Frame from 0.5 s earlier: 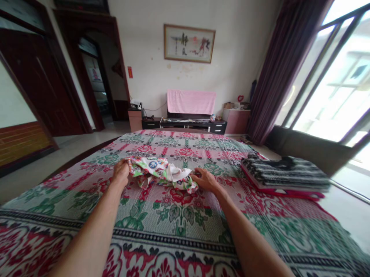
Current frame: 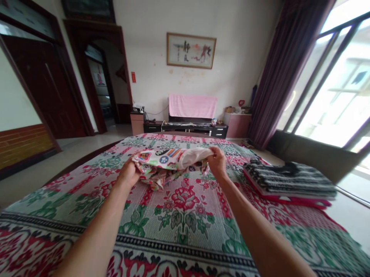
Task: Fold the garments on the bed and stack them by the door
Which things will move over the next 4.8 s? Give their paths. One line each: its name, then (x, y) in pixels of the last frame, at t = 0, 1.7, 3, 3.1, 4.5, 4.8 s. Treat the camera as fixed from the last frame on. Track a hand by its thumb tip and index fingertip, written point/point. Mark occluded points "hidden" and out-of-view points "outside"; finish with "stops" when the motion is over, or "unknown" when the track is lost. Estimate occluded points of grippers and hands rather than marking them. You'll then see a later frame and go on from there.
colorful printed T-shirt: (172, 163) (181, 186) (183, 178) stops
left hand: (142, 157)/(144, 150) (158, 193)/(157, 193) (158, 168)/(155, 170) (159, 169)/(156, 170) (155, 162)/(155, 156) (158, 168)/(152, 161)
right hand: (210, 155)/(207, 150) (211, 191)/(205, 191) (214, 174)/(213, 176) (214, 172)/(212, 175) (224, 166)/(224, 166) (220, 169)/(219, 165)

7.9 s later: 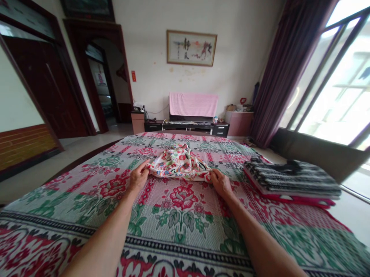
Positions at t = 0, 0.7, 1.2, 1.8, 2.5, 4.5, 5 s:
colorful printed T-shirt: (179, 163) (179, 163) (180, 163) (181, 162) (181, 162) (190, 129) (196, 124)
left hand: (146, 169)/(149, 161) (145, 169)/(146, 164) (149, 169)/(148, 160) (151, 168)/(150, 163) (148, 171)/(151, 167) (153, 103)/(154, 101) (141, 75)/(144, 71)
right hand: (212, 172)/(208, 173) (215, 170)/(211, 169) (218, 170)/(214, 169) (218, 169)/(214, 170) (219, 168)/(215, 168) (256, 90)/(248, 90) (316, 46)/(302, 46)

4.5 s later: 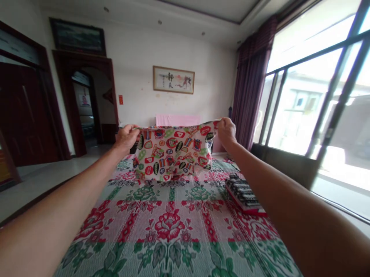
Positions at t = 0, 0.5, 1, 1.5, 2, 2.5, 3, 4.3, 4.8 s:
colorful printed T-shirt: (173, 152) (177, 151) (163, 195) (177, 139) (169, 176) (167, 194) (169, 198) stops
left hand: (139, 131)/(140, 129) (128, 113)/(131, 109) (143, 144)/(142, 142) (138, 141)/(139, 138) (129, 181)/(133, 180) (120, 192)/(121, 192) (118, 201)/(120, 199) (117, 200)/(120, 199) (116, 200)/(117, 198)
right hand: (222, 121)/(217, 120) (248, 99)/(241, 99) (207, 129)/(205, 131) (219, 132)/(213, 133) (197, 186)/(196, 191) (185, 228)/(183, 234) (201, 210)/(199, 210) (199, 205)/(195, 207) (202, 198)/(201, 198)

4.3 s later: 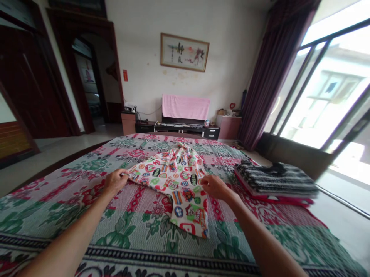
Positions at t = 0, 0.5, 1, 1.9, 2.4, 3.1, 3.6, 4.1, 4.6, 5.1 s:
colorful printed T-shirt: (176, 175) (177, 175) (176, 175) (174, 173) (174, 172) (173, 167) (176, 162) (173, 167) (181, 166) (181, 142)
left hand: (125, 175)/(128, 173) (124, 174)/(125, 172) (124, 175)/(126, 173) (126, 176)/(129, 174) (125, 175)/(128, 174) (124, 172)/(126, 169) (128, 171)/(131, 168) (133, 180)/(134, 178) (133, 159)/(136, 159) (140, 124)/(140, 123)
right hand: (206, 186)/(201, 188) (210, 180)/(208, 180) (207, 183)/(204, 180) (200, 216)/(193, 199) (204, 200)/(200, 198) (204, 181)/(202, 180) (211, 175)/(208, 173) (207, 179)/(204, 174) (223, 164)/(223, 171) (217, 115)/(215, 115)

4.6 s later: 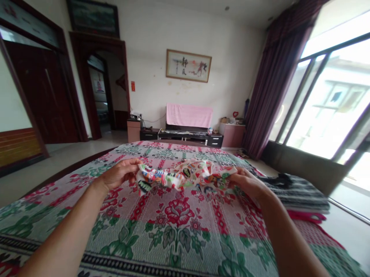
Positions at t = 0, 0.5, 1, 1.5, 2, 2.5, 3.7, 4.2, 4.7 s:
colorful printed T-shirt: (185, 175) (185, 151) (179, 158) (177, 165) (177, 166) (178, 167) (180, 175) stops
left hand: (139, 167)/(141, 166) (146, 133)/(146, 132) (147, 158)/(148, 157) (142, 175)/(145, 174) (142, 176)/(144, 176) (140, 177)/(144, 175) (141, 170)/(140, 172) (178, 199)/(187, 193) (181, 196)/(185, 199)
right hand: (226, 175)/(227, 181) (220, 126)/(218, 125) (211, 165)/(209, 163) (210, 182)/(206, 181) (213, 181)/(211, 177) (211, 182)/(210, 177) (211, 192)/(218, 202) (208, 180)/(211, 184) (213, 181)/(213, 184)

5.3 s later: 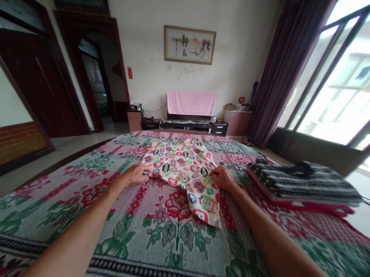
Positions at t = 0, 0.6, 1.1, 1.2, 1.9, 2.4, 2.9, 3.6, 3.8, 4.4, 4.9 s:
left hand: (147, 176)/(152, 173) (133, 170)/(139, 171) (138, 164)/(135, 170) (141, 165)/(136, 170) (140, 164)/(137, 167) (135, 176)/(133, 169) (187, 202)/(198, 196) (199, 179)/(188, 185) (197, 177)/(188, 186) (193, 187)/(197, 172) (194, 204)/(200, 202)
right hand: (214, 176)/(210, 176) (194, 185)/(196, 190) (192, 197)/(188, 196) (192, 197)/(188, 196) (196, 198)/(190, 198) (194, 186)/(192, 191) (215, 191)/(216, 191) (212, 189)/(206, 174) (204, 191)/(202, 173) (211, 175)/(210, 179) (215, 208)/(211, 207)

